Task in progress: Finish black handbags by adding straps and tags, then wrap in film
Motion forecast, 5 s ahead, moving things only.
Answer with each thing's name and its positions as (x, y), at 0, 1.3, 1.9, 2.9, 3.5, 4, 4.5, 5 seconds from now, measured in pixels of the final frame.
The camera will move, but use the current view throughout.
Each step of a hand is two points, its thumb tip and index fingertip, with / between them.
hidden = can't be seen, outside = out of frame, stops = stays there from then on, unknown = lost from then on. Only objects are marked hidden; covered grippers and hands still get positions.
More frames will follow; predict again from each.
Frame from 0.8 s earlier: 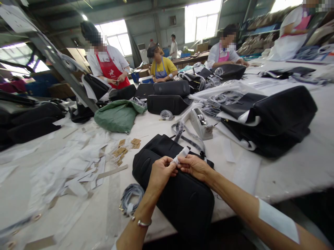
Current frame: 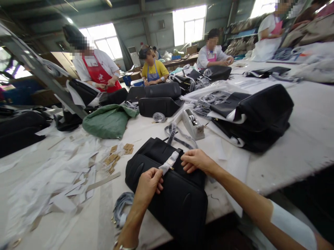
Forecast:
black handbag: (167, 189) (167, 189) (167, 189) (165, 188) (164, 191) (162, 189) (161, 188) (162, 199)
white protective strap sleeve: (169, 162) (171, 167) (167, 170) (173, 155) (176, 147) (178, 144) (175, 147) (162, 167)
left hand: (164, 168)/(162, 178) (163, 181)/(164, 189) (161, 176)/(162, 184) (157, 159)/(157, 166) (168, 124)/(169, 129) unknown
right hand: (178, 158)/(179, 160) (179, 153)/(180, 151) (172, 166)/(164, 162) (182, 155)/(181, 155) (184, 159)/(183, 162) (178, 157)/(179, 156) (176, 162)/(174, 161) (161, 170)/(156, 166)

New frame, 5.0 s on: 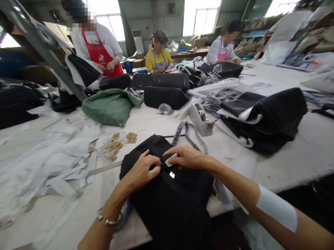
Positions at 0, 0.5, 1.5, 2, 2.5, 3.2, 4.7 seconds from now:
black handbag: (167, 191) (164, 197) (160, 198) (159, 201) (161, 197) (168, 192) (168, 185)
coiled plastic-wrapped shoulder strap: (123, 215) (123, 215) (123, 215) (123, 215) (123, 215) outside (99, 161)
white protective strap sleeve: (171, 160) (173, 167) (172, 172) (174, 176) (173, 173) hidden (174, 164)
left hand: (158, 167)/(160, 170) (159, 170)/(158, 177) (168, 191)/(165, 188) unknown
right hand: (170, 162)/(164, 157) (174, 164)/(173, 165) (172, 167)/(171, 169) (174, 170)/(168, 170) (173, 166)/(168, 166) (171, 180)/(166, 183) (211, 212)/(210, 219)

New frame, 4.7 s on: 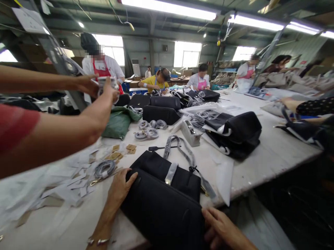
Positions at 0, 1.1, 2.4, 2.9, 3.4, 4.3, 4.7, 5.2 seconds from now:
black handbag: (163, 198) (176, 206) (172, 200) stops
brown cardboard hang tag: hidden hidden (119, 154) (121, 160) (118, 197) (162, 161) (170, 168) (178, 169)
left hand: (135, 173)/(131, 171) (135, 194)/(129, 188) (126, 140)/(124, 143) (124, 143)/(121, 146) (141, 170)/(138, 169) (147, 159)/(149, 160) (153, 166)/(155, 166) (151, 164)/(152, 162)
right hand: (201, 207)/(202, 218) (182, 218)/(173, 193) (168, 188)/(163, 189) (163, 178)/(159, 177) (137, 169)/(140, 172) (158, 145)/(156, 145) (161, 165)/(160, 164) (157, 164)/(160, 163)

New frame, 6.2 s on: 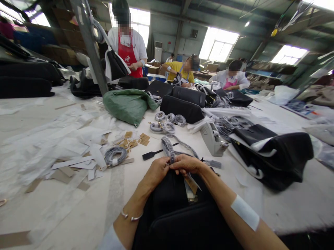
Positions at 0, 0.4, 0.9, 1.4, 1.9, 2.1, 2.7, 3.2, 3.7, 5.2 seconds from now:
black handbag: (183, 214) (183, 214) (183, 214) (183, 214) (183, 214) (183, 214) (183, 214) (183, 214) (183, 214) (210, 187)
brown cardboard hang tag: (192, 183) (186, 186) (179, 185) (175, 183) (173, 173) (175, 168) (167, 168) (157, 165) (155, 164) (180, 131)
left hand: (170, 165)/(174, 166) (168, 169)/(170, 171) (170, 178)/(170, 179) (168, 174)/(168, 175) (172, 172)/(172, 172) (173, 172)/(176, 171) (166, 170)/(165, 172) (155, 168)/(156, 168) (147, 168)/(146, 163) (154, 236)/(156, 212)
right hand: (170, 168)/(174, 169) (180, 178)/(175, 170) (180, 178)/(174, 173) (176, 183)/(173, 184) (168, 175)/(176, 177) (169, 170)/(173, 168) (171, 168)/(171, 169) (170, 172)/(167, 171) (175, 172)/(169, 165) (255, 185)/(240, 177)

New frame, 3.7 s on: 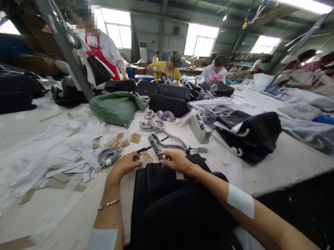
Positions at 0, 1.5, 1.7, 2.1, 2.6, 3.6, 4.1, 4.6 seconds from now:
black handbag: (177, 203) (193, 167) (183, 192) (174, 196) (174, 192) (175, 186) (175, 186) (169, 168)
brown cardboard hang tag: (147, 158) (162, 123) (175, 143) hidden hidden (178, 143) hidden hidden
left hand: (140, 162)/(138, 159) (147, 213)/(150, 197) (143, 206)/(139, 188) (144, 193)/(136, 175) (148, 148)/(142, 142) (152, 137)/(145, 131) unknown
right hand: (164, 161)/(159, 155) (225, 157)/(215, 154) unknown

